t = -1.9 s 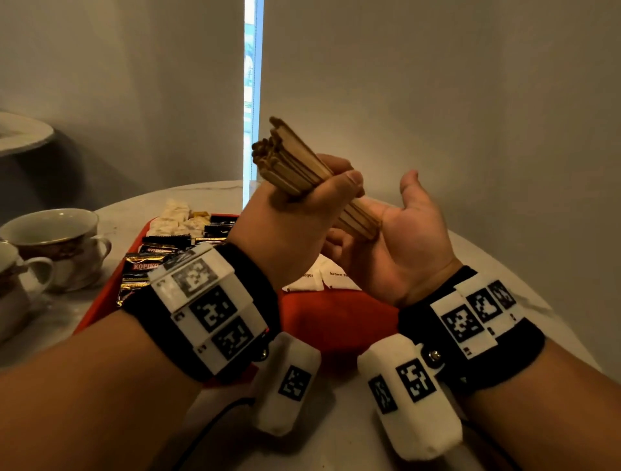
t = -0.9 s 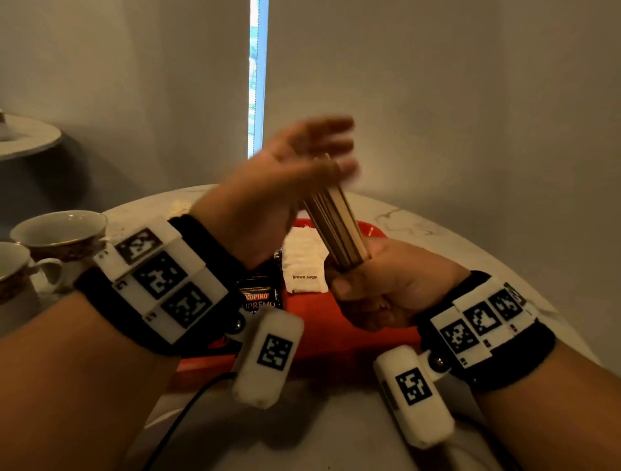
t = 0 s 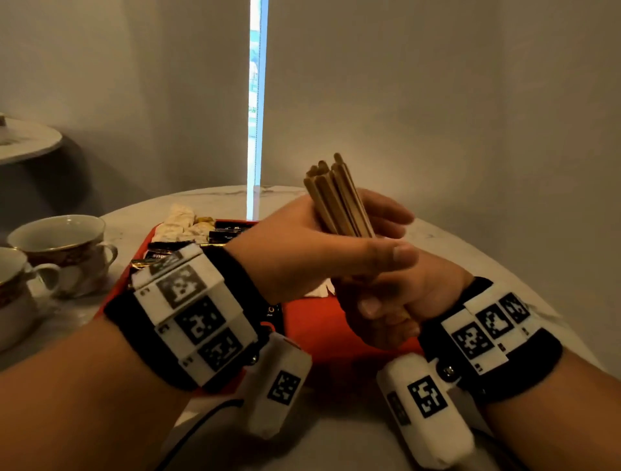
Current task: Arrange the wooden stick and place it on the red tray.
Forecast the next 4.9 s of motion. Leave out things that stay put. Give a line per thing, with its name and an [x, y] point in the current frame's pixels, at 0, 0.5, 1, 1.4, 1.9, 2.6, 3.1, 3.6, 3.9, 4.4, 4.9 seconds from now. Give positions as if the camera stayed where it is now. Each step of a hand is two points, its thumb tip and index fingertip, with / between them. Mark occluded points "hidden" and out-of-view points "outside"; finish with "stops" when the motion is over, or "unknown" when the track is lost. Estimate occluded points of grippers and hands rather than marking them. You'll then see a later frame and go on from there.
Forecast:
bundle of wooden stir sticks: [351, 228] [330, 189] [331, 193] [349, 224] [330, 246] [321, 219] [339, 249] stops
left hand: [412, 256]/[404, 220] [387, 184]/[387, 184] [382, 189]/[386, 198] [399, 233]/[402, 238] [328, 141]/[330, 167] [256, 115]/[264, 154] [269, 136]/[270, 165] [278, 140]/[272, 165] [283, 139]/[285, 167] [280, 140]/[286, 166] [271, 137]/[282, 166]
right hand: [346, 306]/[366, 309] [415, 178]/[321, 209] [374, 181]/[313, 209] [330, 290]/[310, 285] [319, 267]/[305, 271] [365, 250]/[377, 249] [396, 230]/[413, 235] [437, 287]/[461, 285] [443, 289]/[455, 290] [447, 285]/[458, 289] [439, 291]/[456, 289]

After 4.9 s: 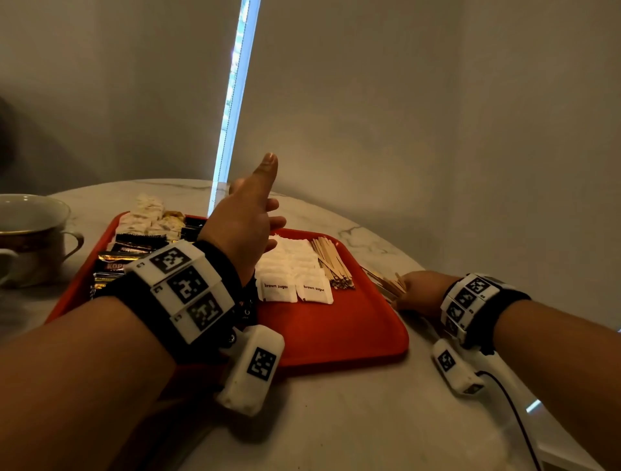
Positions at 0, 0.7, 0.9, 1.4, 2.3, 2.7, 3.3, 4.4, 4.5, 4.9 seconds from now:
bundle of wooden stir sticks: [394, 287] [393, 284] [392, 290] [414, 268] hidden hidden hidden [310, 189] [330, 210] [320, 221]
left hand: [269, 150]/[270, 175] [261, 144]/[268, 174] [259, 147]/[270, 174] [265, 150]/[278, 174] [353, 248]/[329, 193] [339, 247]/[327, 211] [355, 253]/[352, 246] [301, 181]/[307, 191] [311, 195]/[313, 203] [304, 190]/[296, 193]
right hand: [391, 303]/[405, 302] [392, 294]/[407, 299] [390, 302]/[405, 304] [402, 274]/[404, 285] [307, 176]/[294, 214] [299, 173]/[296, 188] [318, 126]/[299, 145] [302, 239]/[294, 238] [313, 245]/[304, 244] [375, 215]/[331, 231]

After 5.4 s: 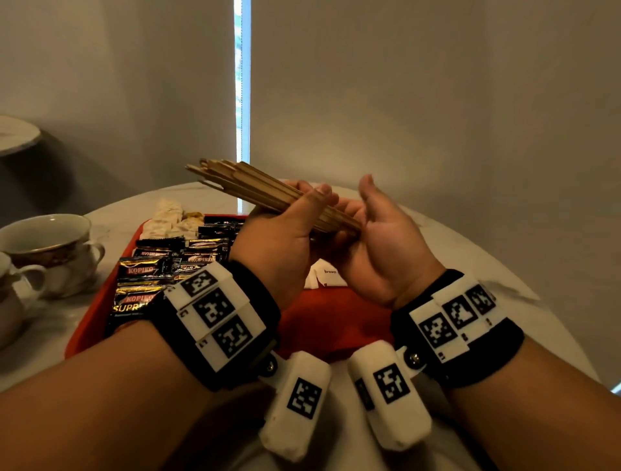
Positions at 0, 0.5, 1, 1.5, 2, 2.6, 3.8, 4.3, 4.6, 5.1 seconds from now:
bundle of wooden stir sticks: [277, 196] [281, 185] [288, 183] [288, 201] [352, 299] [345, 296] [286, 189] [283, 196] [323, 257] [338, 292]
left hand: [323, 188]/[325, 192] [328, 181]/[335, 191] [353, 203]/[336, 197] [321, 177]/[313, 190] [389, 277]/[380, 281] [385, 267]/[377, 268] [313, 156]/[311, 173] [311, 165]/[309, 186] [369, 237]/[354, 253] [384, 279]/[367, 287]
right hand: [359, 172]/[312, 196] [326, 210]/[297, 223] [319, 252]/[311, 249] [388, 154]/[353, 189] [348, 201]/[320, 205] [340, 203]/[318, 201] [363, 189]/[296, 216] [355, 179]/[299, 219] [359, 183]/[338, 154] [352, 188]/[325, 188]

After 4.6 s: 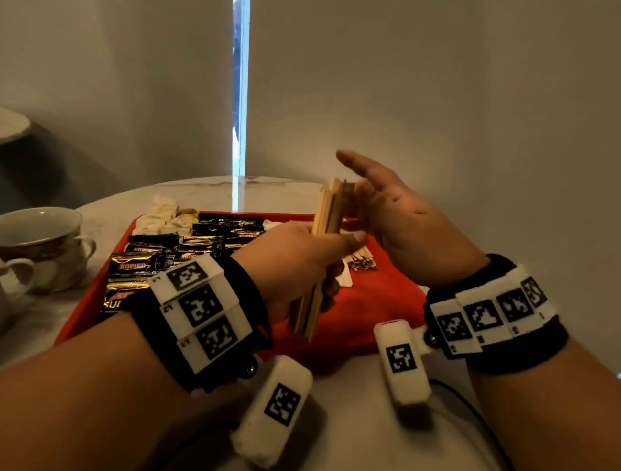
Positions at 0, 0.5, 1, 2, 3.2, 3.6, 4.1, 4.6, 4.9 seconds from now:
bundle of wooden stir sticks: [319, 257] [333, 293] [322, 301] [322, 218] [342, 265] [344, 258] [329, 217] [341, 219] [336, 220]
left hand: [365, 238]/[350, 254] [379, 280]/[362, 288] [378, 291]/[372, 283] [249, 151]/[304, 163] [369, 285]/[357, 279] [373, 289]/[360, 278] [267, 131]/[311, 146] [319, 185]/[330, 217] [307, 195]/[319, 224]
right hand: [357, 184]/[337, 154] [350, 189]/[323, 188] [321, 226]/[339, 244] [353, 174]/[354, 196] [388, 174]/[316, 201] [338, 202]/[349, 235] [366, 172]/[363, 205] [387, 161]/[377, 200] [374, 168]/[370, 208]

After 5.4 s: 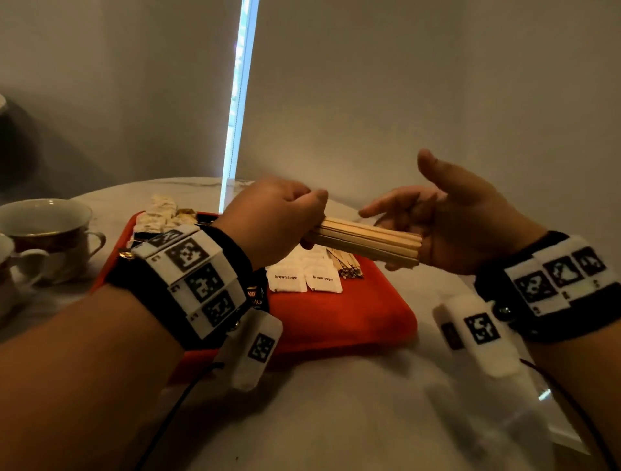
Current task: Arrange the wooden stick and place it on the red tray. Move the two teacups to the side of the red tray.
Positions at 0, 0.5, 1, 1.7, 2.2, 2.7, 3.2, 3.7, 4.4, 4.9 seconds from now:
bundle of wooden stir sticks: [357, 239] [356, 270] [362, 227] [345, 245] [348, 251] hidden hidden hidden hidden hidden
red tray: [254, 284] [254, 284] [254, 284] [254, 284] [254, 284] [254, 284] [282, 266] [253, 220] [236, 208] [236, 209]
left hand: [327, 184]/[327, 222] [348, 213]/[342, 249] [287, 202]/[296, 176] [287, 221]/[300, 189] [298, 223]/[308, 188] [359, 295]/[366, 319] [358, 296]/[356, 308] [269, 222]/[269, 234] [226, 207]/[216, 206] [227, 207]/[218, 209]
right hand: [416, 157]/[363, 215] [349, 292]/[348, 286] [358, 241]/[366, 248] [332, 246]/[343, 250] [334, 244]/[344, 243] [398, 302]/[395, 300] [410, 300]/[404, 299] [353, 255]/[354, 260] [327, 241]/[328, 241] [326, 241]/[327, 245]

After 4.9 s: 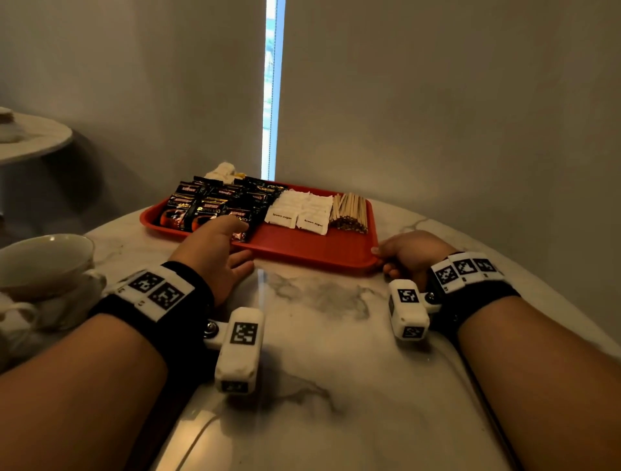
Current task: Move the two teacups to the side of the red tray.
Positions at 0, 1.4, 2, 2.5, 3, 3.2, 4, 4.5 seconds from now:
white patterned teacup: [49, 280] [64, 263] [492, 218] [487, 236] [465, 235] [463, 234] stops
white patterned teacup: [8, 332] outside [403, 169] [432, 221] [422, 223] stops
left hand: [250, 226]/[243, 227] [62, 299]/[38, 266] [382, 179]/[394, 192] [431, 227]/[440, 238] [439, 232]/[430, 237] [435, 232]/[424, 238] [437, 238]/[417, 227] [422, 231]/[413, 228]
right hand: [374, 255]/[376, 259] [117, 257]/[102, 278] [491, 223]/[476, 225] [486, 243]/[476, 245] [469, 245]/[463, 244] [463, 243]/[458, 240] [460, 245]/[458, 242] [471, 252]/[473, 246]

